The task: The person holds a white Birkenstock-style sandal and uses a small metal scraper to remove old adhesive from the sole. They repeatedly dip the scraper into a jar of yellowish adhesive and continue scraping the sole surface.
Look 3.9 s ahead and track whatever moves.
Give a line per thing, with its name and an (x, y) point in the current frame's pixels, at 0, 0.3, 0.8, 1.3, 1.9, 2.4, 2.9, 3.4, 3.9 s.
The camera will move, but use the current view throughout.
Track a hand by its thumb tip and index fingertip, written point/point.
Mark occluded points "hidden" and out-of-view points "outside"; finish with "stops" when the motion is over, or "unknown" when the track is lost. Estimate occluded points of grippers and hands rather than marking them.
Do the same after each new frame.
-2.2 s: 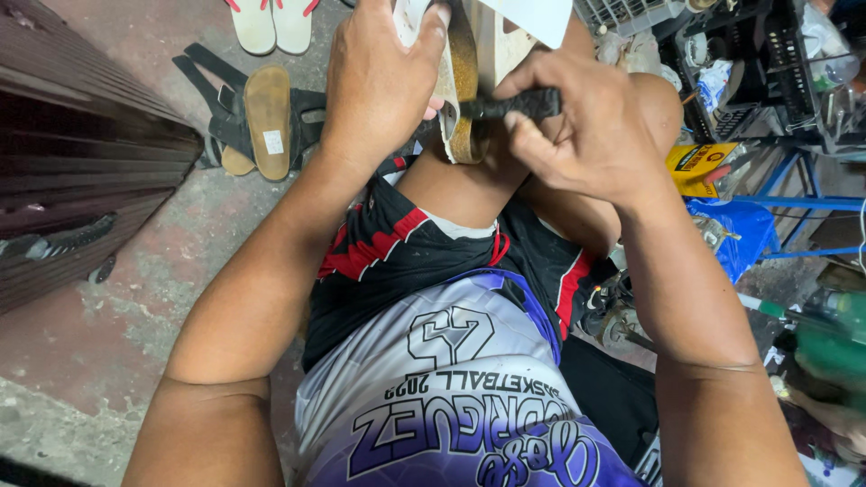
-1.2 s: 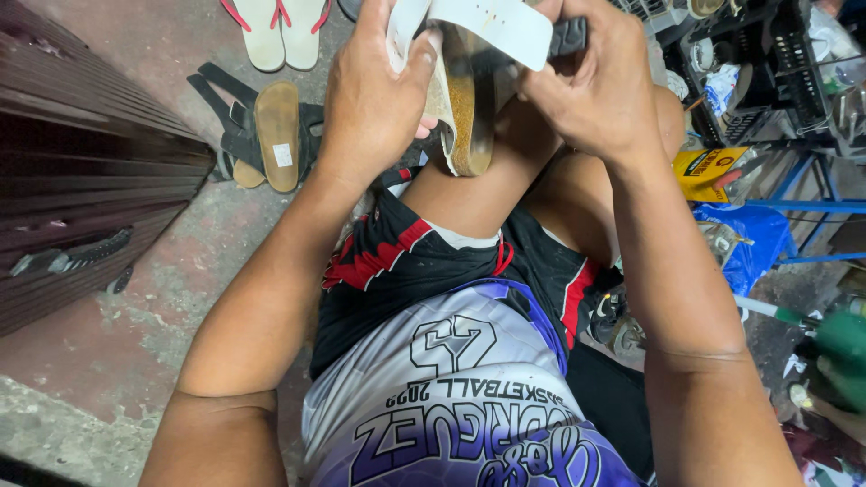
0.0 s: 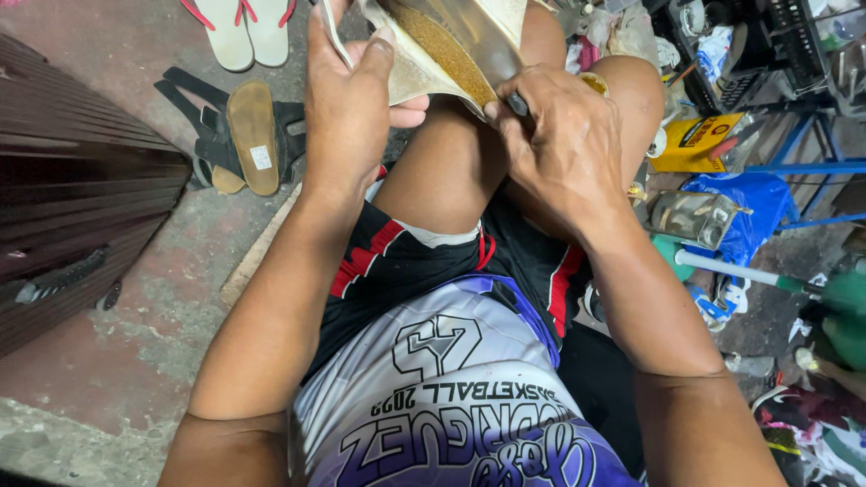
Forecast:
white Birkenstock-style sandal: (447, 34) (446, 35) (453, 36) (375, 13) outside outside (428, 29) (443, 33) (442, 0)
flat black scraper: (516, 103) (519, 98) (577, 58) (680, 96) (650, 85) (719, 100) (755, 93) (515, 110) (495, 42)
left hand: (380, 37)/outside (383, 45)/outside (379, 38)/outside (332, 52)/outside (341, 46)/outside outside (379, 5)/outside outside outside
right hand: (495, 109)/(507, 91) (497, 103)/(514, 99) (564, 28)/(556, 55) (739, 72)/(698, 76) (684, 64)/(662, 81) (766, 109)/(738, 111) (813, 114)/(785, 97) (535, 104)/(541, 94) (518, 46)/(536, 41)

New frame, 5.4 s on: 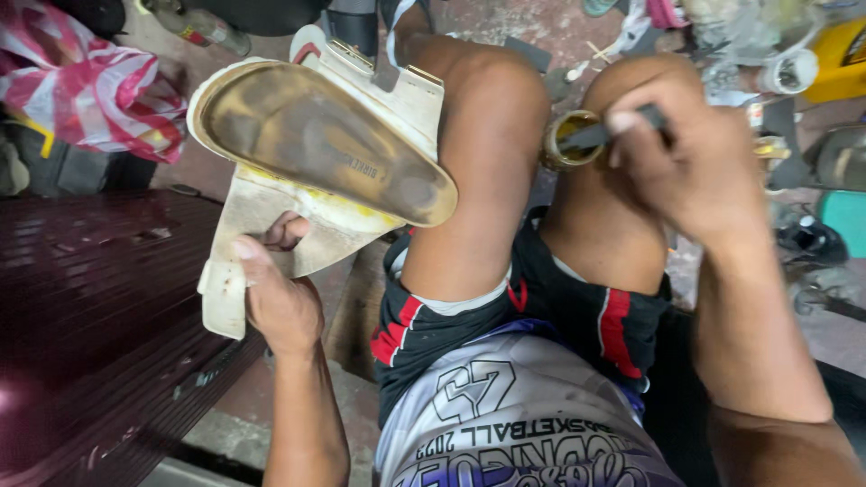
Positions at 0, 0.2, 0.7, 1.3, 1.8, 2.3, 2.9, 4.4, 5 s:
white Birkenstock-style sandal: (318, 146) (318, 151) (310, 153) (328, 156) (332, 160) (334, 159) (327, 156) stops
flat black scraper: (604, 133) (666, 139) (601, 189) (517, 255) (429, 250) (437, 239) (439, 240) (749, 157) (650, 134)
left hand: (238, 246)/(283, 224) (239, 247)/(284, 224) (231, 241)/(264, 207) (333, 241)/(301, 200) (347, 245)/(319, 215) (348, 250)/(311, 221) (345, 250)/(306, 215) (341, 249)/(304, 215) (338, 251)/(304, 205)
right hand: (616, 117)/(623, 113) (704, 120)/(693, 128) (855, 148)/(819, 148) (528, 267)/(533, 243) (457, 271)/(448, 254) (465, 257)/(458, 239) (464, 259)/(457, 239) (769, 192)/(805, 167) (673, 141)/(674, 103)

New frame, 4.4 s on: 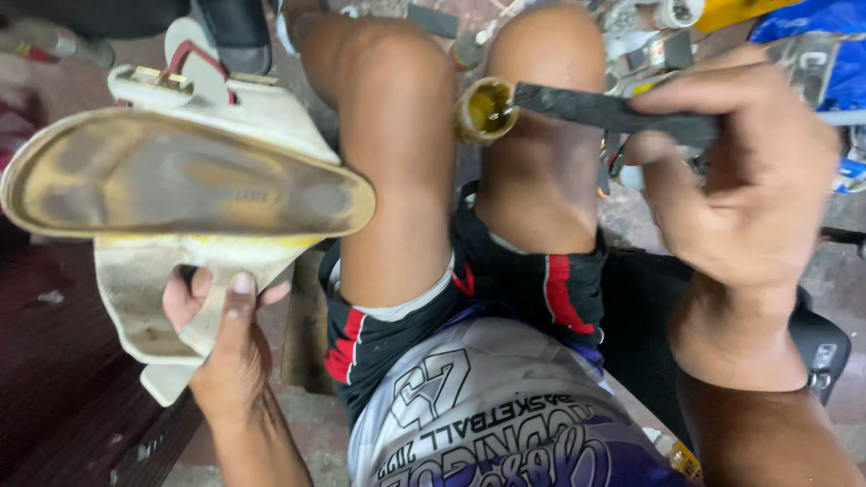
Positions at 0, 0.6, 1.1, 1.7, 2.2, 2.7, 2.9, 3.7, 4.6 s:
white Birkenstock-style sandal: (189, 183) (187, 180) (204, 176) (209, 179) (206, 174) (205, 175) (202, 175) (204, 173) (210, 178)
flat black scraper: (616, 114) (529, 99) (630, 93) (312, 264) (310, 250) (308, 252) (279, 247) (304, 252) (323, 256)
left hand: (241, 278)/(190, 248) (233, 283)/(184, 238) (240, 276)/(198, 240) (242, 277)/(187, 231) (243, 276)/(193, 230) (242, 273)/(203, 229) (240, 270)/(194, 232) (244, 278)/(192, 236) (248, 278)/(205, 236)
right hand: (640, 145)/(664, 117) (553, 102)/(544, 64) (631, 115)/(634, 88) (385, 268)/(342, 257) (369, 273)/(317, 250) (371, 273)/(315, 254) (353, 271)/(297, 250) (368, 276)/(314, 257) (376, 257)/(344, 255)

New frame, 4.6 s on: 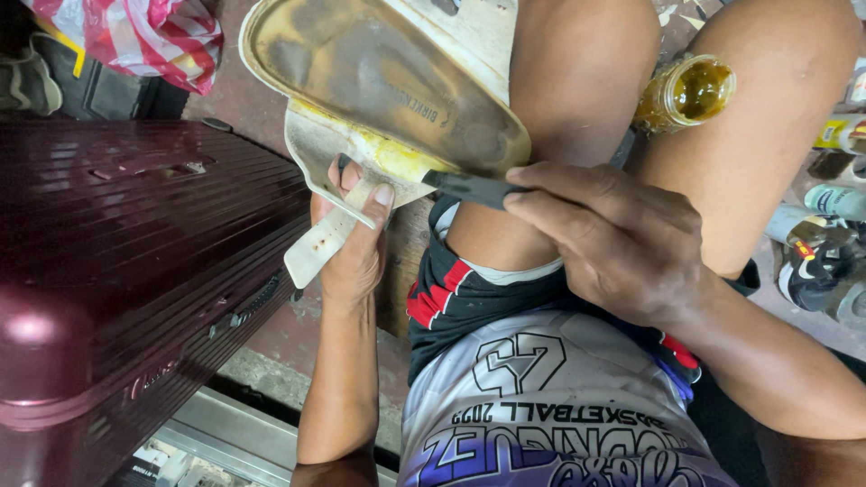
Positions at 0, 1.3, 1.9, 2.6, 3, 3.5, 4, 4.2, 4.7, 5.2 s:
white Birkenstock-style sandal: (383, 88) (367, 80) (376, 79) (383, 80) (387, 81) (383, 81) (381, 85) stops
flat black scraper: (487, 191) (829, 90) (810, 110) (490, 192) (481, 180) (484, 183) (500, 189) (489, 185) (482, 190) (527, 202)
left hand: (388, 195)/(357, 144) (383, 199)/(357, 169) (384, 193)/(361, 146) (384, 190)/(347, 132) (386, 193)/(346, 135) (382, 193)/(342, 141) stops
right hand: (535, 208)/(514, 194) (852, 123)/outside (857, 107)/(833, 102) (537, 212)/(512, 193) (516, 210)/(487, 187) (522, 214)/(487, 192) (541, 212)/(507, 192) (537, 212)/(503, 192) (532, 220)/(509, 195) (568, 223)/(569, 197)

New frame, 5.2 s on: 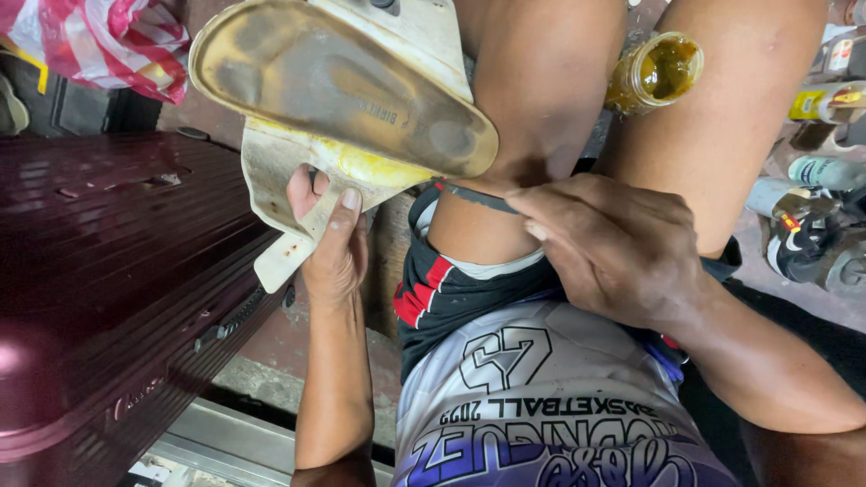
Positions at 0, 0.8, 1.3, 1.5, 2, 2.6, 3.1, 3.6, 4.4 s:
white Birkenstock-style sandal: (341, 92) (343, 90) (336, 86) (344, 89) (329, 72) (356, 79) (361, 81) (358, 84) (351, 88)
flat black scraper: (490, 202) (432, 193) (775, 67) (672, 66) (711, 107) (500, 221) (397, 176) (406, 181) (394, 188)
left hand: (352, 199)/(316, 150) (359, 198)/(318, 149) (350, 195)/(312, 145) (342, 195)/(315, 153) (318, 166)/(308, 138) (334, 164)/(337, 184) (339, 169)/(330, 134) (336, 167)/(337, 163) (333, 180)/(334, 165)
right hand: (533, 219)/(529, 195) (497, 210)/(463, 183) (805, 83)/(834, 53) (683, 62)/(693, 34) (759, 105)/(742, 89) (531, 235)/(511, 197) (432, 237)/(394, 189) (431, 236)/(399, 191) (439, 247)/(387, 199)

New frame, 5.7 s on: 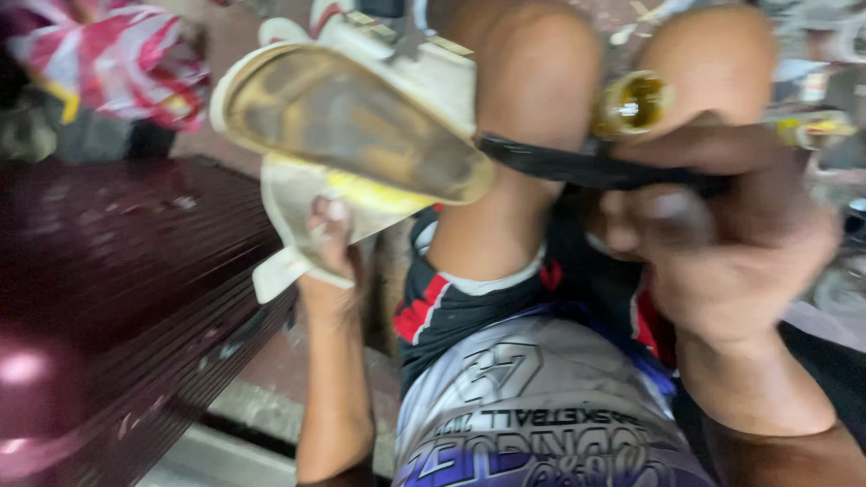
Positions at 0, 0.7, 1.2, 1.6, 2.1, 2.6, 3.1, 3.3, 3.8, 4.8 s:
flat black scraper: (602, 169) (686, 95) (688, 130) (552, 156) (359, 192) (353, 192) (363, 195) (368, 198) (347, 194) (527, 129)
right hand: (661, 176)/(648, 159) (708, 79)/(696, 80) (751, 109)/(724, 106) (860, 204)/(838, 178) (399, 215)/(377, 180) (414, 239)/(364, 196) (421, 245)/(369, 199) (427, 252)/(372, 201) (408, 247)/(361, 200) (576, 161)/(580, 125)

